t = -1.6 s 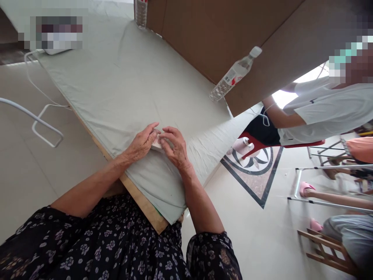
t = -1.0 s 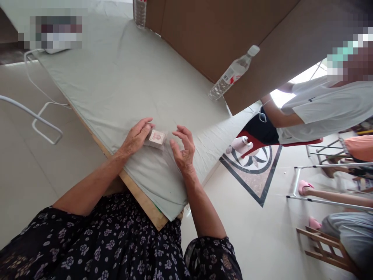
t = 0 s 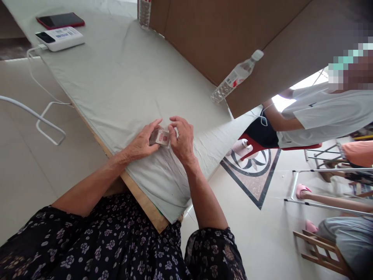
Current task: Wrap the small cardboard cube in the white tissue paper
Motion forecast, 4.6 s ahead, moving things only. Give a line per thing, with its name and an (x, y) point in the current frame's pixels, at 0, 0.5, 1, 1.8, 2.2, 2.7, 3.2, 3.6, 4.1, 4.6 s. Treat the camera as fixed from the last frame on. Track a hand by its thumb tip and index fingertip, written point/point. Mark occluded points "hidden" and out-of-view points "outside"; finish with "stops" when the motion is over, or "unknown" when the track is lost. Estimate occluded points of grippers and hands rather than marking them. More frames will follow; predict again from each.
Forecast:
small cardboard cube: (162, 138) (160, 144) (157, 149) (163, 142) (163, 142) (163, 142) (162, 142) (202, 137) stops
white tissue paper: (162, 137) (167, 136) (164, 134) (163, 138) (172, 135) (172, 134) (166, 142) stops
left hand: (158, 145)/(162, 119) (162, 139)/(164, 129) (162, 138)/(161, 124) (139, 125)/(137, 125) (154, 132)/(153, 132) (152, 120)/(153, 127) (149, 153)/(154, 135) (154, 150)/(152, 134) (155, 135)/(160, 127) (159, 137)/(160, 123)
right hand: (169, 125)/(165, 127) (183, 96)/(181, 101) (170, 132)/(171, 136) (185, 132)/(188, 128) (193, 130)/(192, 129) (173, 155)/(169, 148) (163, 149)/(167, 132) (198, 140)/(205, 130) (164, 147)/(168, 133) (171, 143)/(175, 133)

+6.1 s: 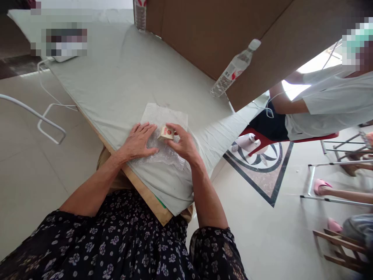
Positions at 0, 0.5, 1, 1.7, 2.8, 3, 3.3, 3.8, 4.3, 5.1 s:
white tissue paper: (163, 138) (163, 138) (163, 138) (166, 126) (168, 128) (167, 127) (164, 126) (171, 126) (174, 128) (177, 131)
left hand: (157, 148)/(157, 127) (156, 149)/(158, 127) (150, 160)/(154, 139) (163, 134)/(157, 135) (158, 138)/(152, 137) (147, 134)/(146, 132) (147, 132)/(140, 125) (155, 132)/(150, 134) (158, 138)/(162, 140) (164, 141)/(167, 140)
right hand: (166, 140)/(164, 125) (164, 143)/(160, 129) (165, 169)/(166, 151) (174, 134)/(176, 137) (163, 146)/(158, 143) (160, 145)/(159, 142) (160, 142)/(159, 142) (159, 142)/(159, 140) (170, 145)/(162, 142) (178, 140)/(188, 126)

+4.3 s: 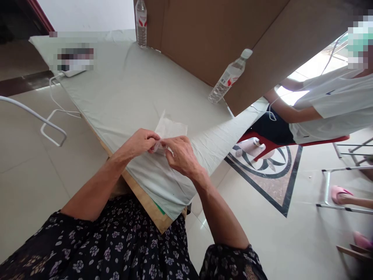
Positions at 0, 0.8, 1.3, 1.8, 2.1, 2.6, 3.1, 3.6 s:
left hand: (155, 143)/(160, 145) (163, 146)/(165, 145) (162, 146)/(167, 142) (162, 148)/(165, 134) (165, 146)/(165, 133) (164, 148)/(168, 143) (165, 148)/(173, 142) (165, 148)/(172, 145)
right hand: (168, 149)/(160, 147) (176, 145)/(186, 131) (169, 142)/(178, 128) (168, 147)/(170, 129) (170, 141)/(168, 126) (176, 137)/(177, 129) (167, 130)/(170, 131) (168, 127)/(171, 130)

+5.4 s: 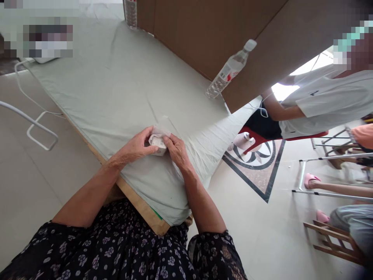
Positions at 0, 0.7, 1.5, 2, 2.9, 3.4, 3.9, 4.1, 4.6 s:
left hand: (158, 147)/(161, 131) (160, 145)/(158, 124) (157, 142)/(155, 123) (158, 141)/(157, 124) (154, 136)/(154, 125) (153, 136)/(154, 124) (152, 147)/(153, 122) stops
right hand: (163, 136)/(160, 142) (165, 138)/(163, 131) (162, 139)/(167, 127) (161, 128)/(162, 123) (161, 149)/(167, 126) (157, 148)/(159, 135) (157, 147)/(161, 132) (158, 147)/(163, 133) (159, 139)/(157, 141)

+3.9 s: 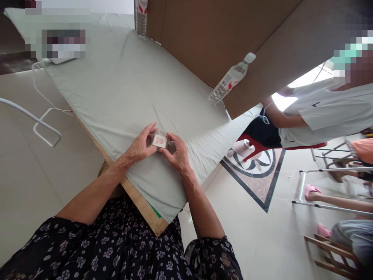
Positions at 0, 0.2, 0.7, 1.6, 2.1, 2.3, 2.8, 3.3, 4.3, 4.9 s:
small cardboard cube: (160, 142) (159, 142) (157, 139) hidden hidden (161, 147) (161, 147) (161, 147) (194, 135) (200, 141)
white tissue paper: (160, 142) (160, 142) (158, 141) (163, 133) (160, 137) (161, 138) (168, 134) (162, 131) (158, 139) (158, 139)
left hand: (155, 147)/(156, 123) (155, 147)/(157, 123) (156, 147)/(158, 124) (161, 143)/(160, 130) (155, 132)/(159, 131) (158, 137)/(158, 129) (158, 139)/(155, 134) (138, 126)/(140, 122) (153, 158)/(152, 136) (152, 158)/(152, 136)
right hand: (159, 147)/(164, 134) (160, 148)/(165, 134) (162, 140)/(159, 142) (178, 105)/(177, 109) (159, 137)/(165, 139) (170, 135)/(169, 140) (179, 134)/(178, 136) (186, 132)/(186, 129) (187, 140)/(192, 131) (157, 158)/(161, 145)

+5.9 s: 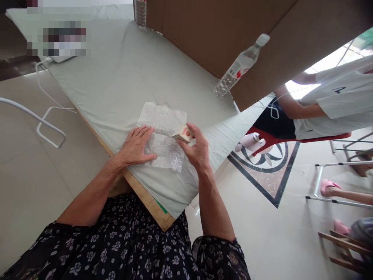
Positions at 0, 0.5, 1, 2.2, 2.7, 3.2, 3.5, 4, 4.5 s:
small cardboard cube: (184, 134) (160, 139) (160, 140) (162, 138) (163, 141) hidden hidden hidden hidden
white tissue paper: (162, 136) (162, 136) (162, 136) (163, 124) (164, 126) (163, 126) (162, 126) (166, 124) (171, 125)
left hand: (154, 155)/(154, 129) (154, 156)/(154, 129) (143, 162)/(147, 142) (160, 135)/(155, 138) (161, 136)/(157, 136) (144, 133)/(143, 127) (142, 135)/(132, 126) (145, 133)/(140, 136) (152, 141)/(159, 142)
right hand: (178, 139)/(184, 124) (159, 146)/(159, 131) (163, 166)/(164, 153) (167, 136)/(170, 139) (169, 138)/(167, 136) (157, 143)/(155, 140) (155, 142)/(155, 140) (154, 141)/(154, 136) (162, 145)/(158, 125)

